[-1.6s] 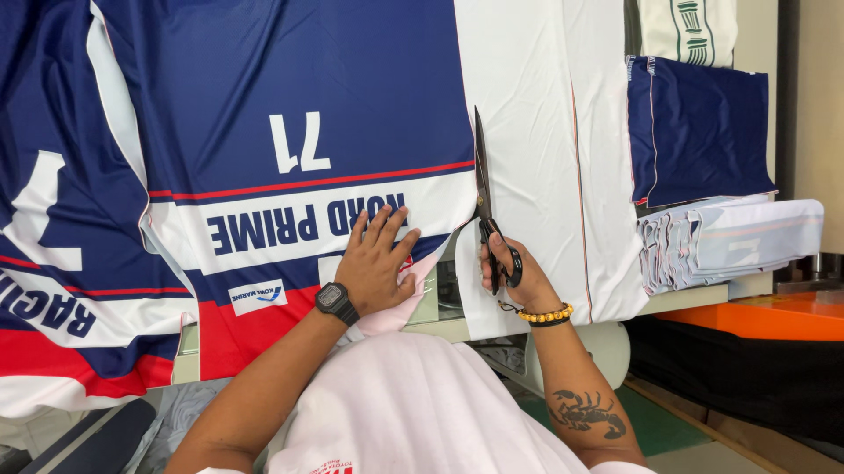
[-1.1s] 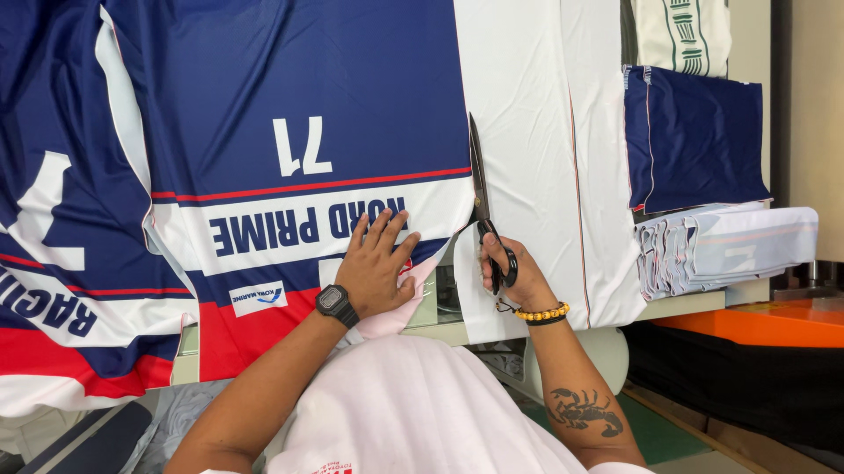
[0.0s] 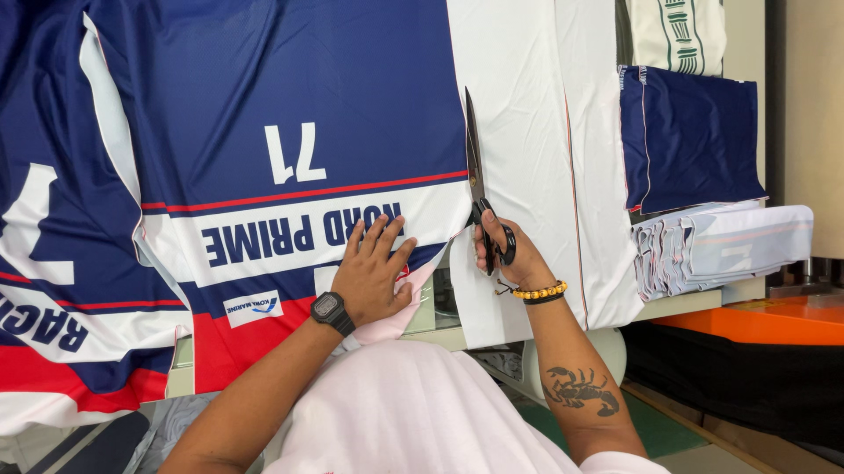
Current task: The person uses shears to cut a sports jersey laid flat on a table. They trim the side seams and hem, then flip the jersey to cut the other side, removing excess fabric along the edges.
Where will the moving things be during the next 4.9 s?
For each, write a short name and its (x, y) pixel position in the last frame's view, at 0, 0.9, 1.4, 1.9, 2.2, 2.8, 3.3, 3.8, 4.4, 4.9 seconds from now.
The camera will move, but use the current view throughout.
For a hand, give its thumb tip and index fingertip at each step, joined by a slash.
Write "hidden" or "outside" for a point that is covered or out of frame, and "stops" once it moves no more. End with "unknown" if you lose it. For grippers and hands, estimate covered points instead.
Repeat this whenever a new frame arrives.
black shears: (479, 198) (481, 192) (485, 179) (486, 173) (486, 169) (481, 149) (479, 127) (477, 110) (474, 91) (476, 76)
left hand: (406, 284)/(411, 240) (457, 299)/(459, 239) (497, 225)/(508, 167) (417, 154)/(389, 103) (417, 153)/(389, 102) (415, 151)/(386, 99) (413, 150)/(385, 95) stops
right hand: (487, 209)/(477, 238) (490, 202)/(478, 232) (491, 194)/(480, 226) (493, 188)/(481, 218) (492, 187)/(480, 216) (489, 160)/(477, 194) (490, 133)/(477, 171) (484, 116)/(476, 156) (484, 97)/(476, 141) (486, 77)/(476, 124)

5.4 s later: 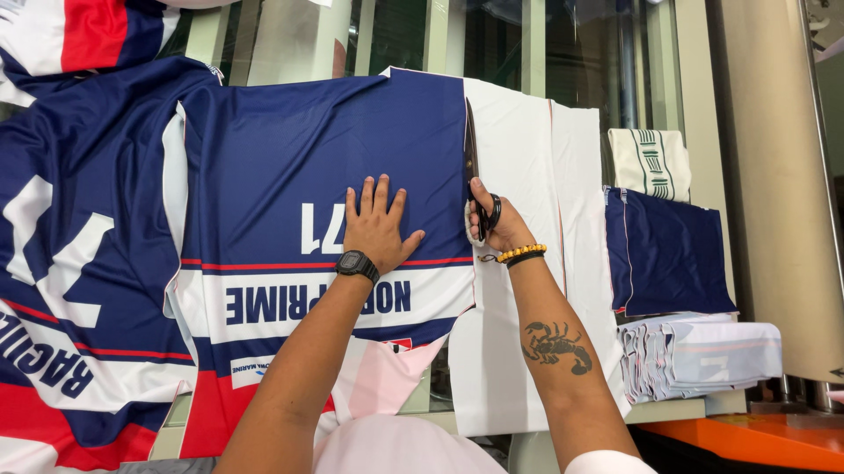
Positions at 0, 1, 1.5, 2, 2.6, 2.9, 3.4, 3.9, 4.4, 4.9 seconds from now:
black shears: (472, 174) (473, 145) (506, 206) (625, 406) (661, 276) (501, 249) (532, 320) (497, 212) (750, 91) (543, 182)
navy, red and white NORD PRIME jersey panel: (320, 245) (320, 245) (320, 245) (320, 245) (320, 245) (403, 261) (462, 305) (449, 337) (596, 164) (610, 123)
white fabric offcut: (543, 237) (543, 237) (543, 237) (541, 265) (595, 423) outside hidden hidden hidden hidden
left hand: (421, 233)/(401, 190) (419, 231)/(399, 188) (420, 233)/(398, 187) (512, 397)/(517, 380) (501, 449)/(490, 429) outside (373, 397)/(340, 377) (337, 417)/(318, 407) (324, 175)/(287, 132) (437, 174)/(428, 150)
right hand: (475, 175)/(474, 207) (481, 141)/(474, 175) (501, 235)/(501, 253) (554, 403)/(563, 411) (610, 328)/(626, 316) (521, 283)/(537, 258) (550, 349)/(563, 333) (524, 241)/(526, 233) (704, 140)/(724, 135) (559, 209)/(571, 199)

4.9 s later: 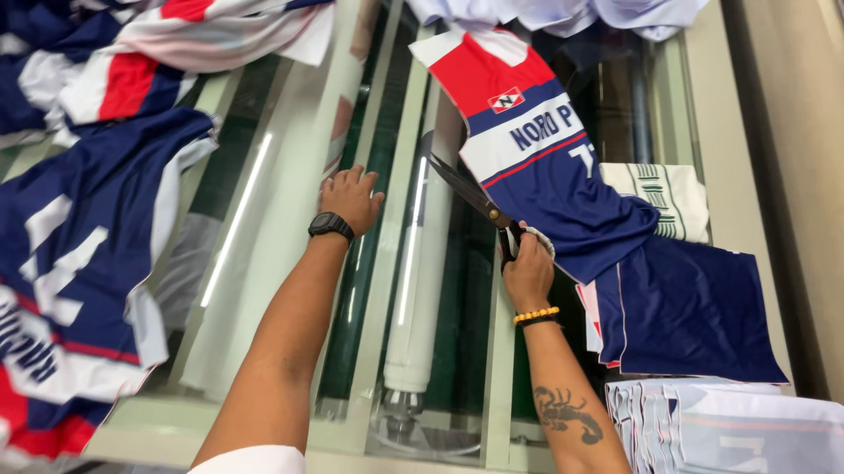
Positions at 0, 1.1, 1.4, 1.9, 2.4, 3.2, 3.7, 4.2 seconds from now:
black shears: (492, 213) (522, 358) (541, 376) (571, 343) (544, 275) (652, 186) (575, 223) (584, 308)
navy, red and white NORD PRIME jersey panel: (547, 151) (505, 259) (454, 306) (450, 374) (417, 386) (417, 328) (474, 195) (476, 234)
left hand: (380, 199)/(374, 175) (334, 280)/(335, 274) (282, 445)/(267, 436) (244, 368)/(232, 369) (257, 313)/(253, 308) (222, 213)/(215, 212) (360, 261)/(354, 230) (339, 394)/(328, 363)
right hand: (511, 244)/(521, 233) (561, 384)/(564, 372) (565, 395)/(575, 386) (573, 392)/(594, 381) (555, 313)/(572, 303) (642, 225)/(655, 220) (576, 261)/(598, 256) (578, 343)/(601, 338)

